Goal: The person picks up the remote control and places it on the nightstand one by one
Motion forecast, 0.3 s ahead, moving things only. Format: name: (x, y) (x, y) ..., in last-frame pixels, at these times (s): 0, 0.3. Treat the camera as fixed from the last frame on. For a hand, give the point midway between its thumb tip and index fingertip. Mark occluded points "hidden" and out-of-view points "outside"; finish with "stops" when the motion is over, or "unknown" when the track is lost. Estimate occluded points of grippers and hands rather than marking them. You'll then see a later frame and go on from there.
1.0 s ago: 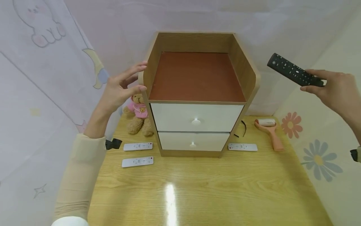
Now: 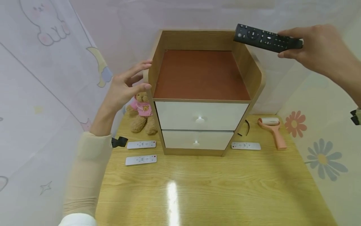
black remote control: (268, 40) (252, 36)
right hand: (278, 46) (262, 41)

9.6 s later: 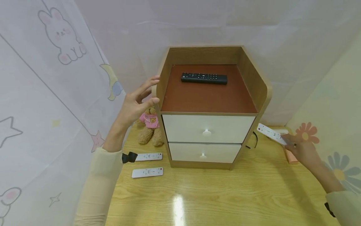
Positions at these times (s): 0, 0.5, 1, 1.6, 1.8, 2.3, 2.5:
white remote control: (272, 135) (281, 119) (292, 103) (303, 86) (302, 76) (283, 61) (275, 58)
right hand: (279, 142) (289, 128) (298, 112) (311, 93) (311, 83) (293, 69) (285, 65)

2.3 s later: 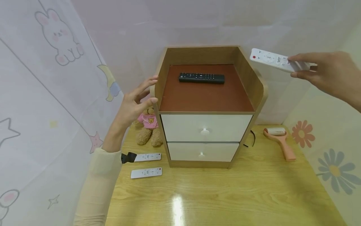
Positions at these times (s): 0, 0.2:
white remote control: (278, 61) (271, 57)
right hand: (288, 68) (281, 65)

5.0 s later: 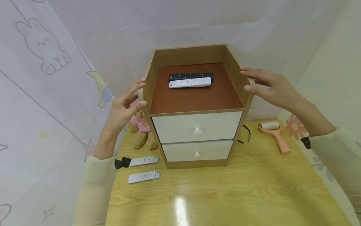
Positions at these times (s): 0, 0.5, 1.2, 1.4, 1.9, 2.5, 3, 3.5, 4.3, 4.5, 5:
white remote control: (144, 176) (144, 176) (144, 176) (144, 176) (144, 176) (144, 177) (144, 176) (144, 174) (136, 163) (135, 160) (123, 151)
left hand: (140, 94) (139, 92) (135, 131) (134, 150) (136, 170) (136, 178) (133, 179) (132, 179) (125, 170) (124, 167) (114, 159)

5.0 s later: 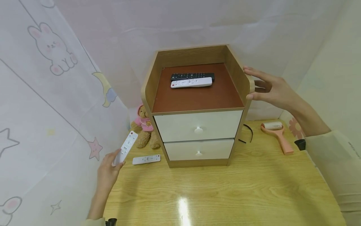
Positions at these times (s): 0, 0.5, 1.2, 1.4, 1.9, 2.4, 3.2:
white remote control: (125, 148) (117, 137) (105, 114) (106, 108) (111, 94) (119, 84) (144, 68)
left hand: (117, 157) (109, 146) (95, 125) (94, 118) (98, 105) (105, 95) (126, 80)

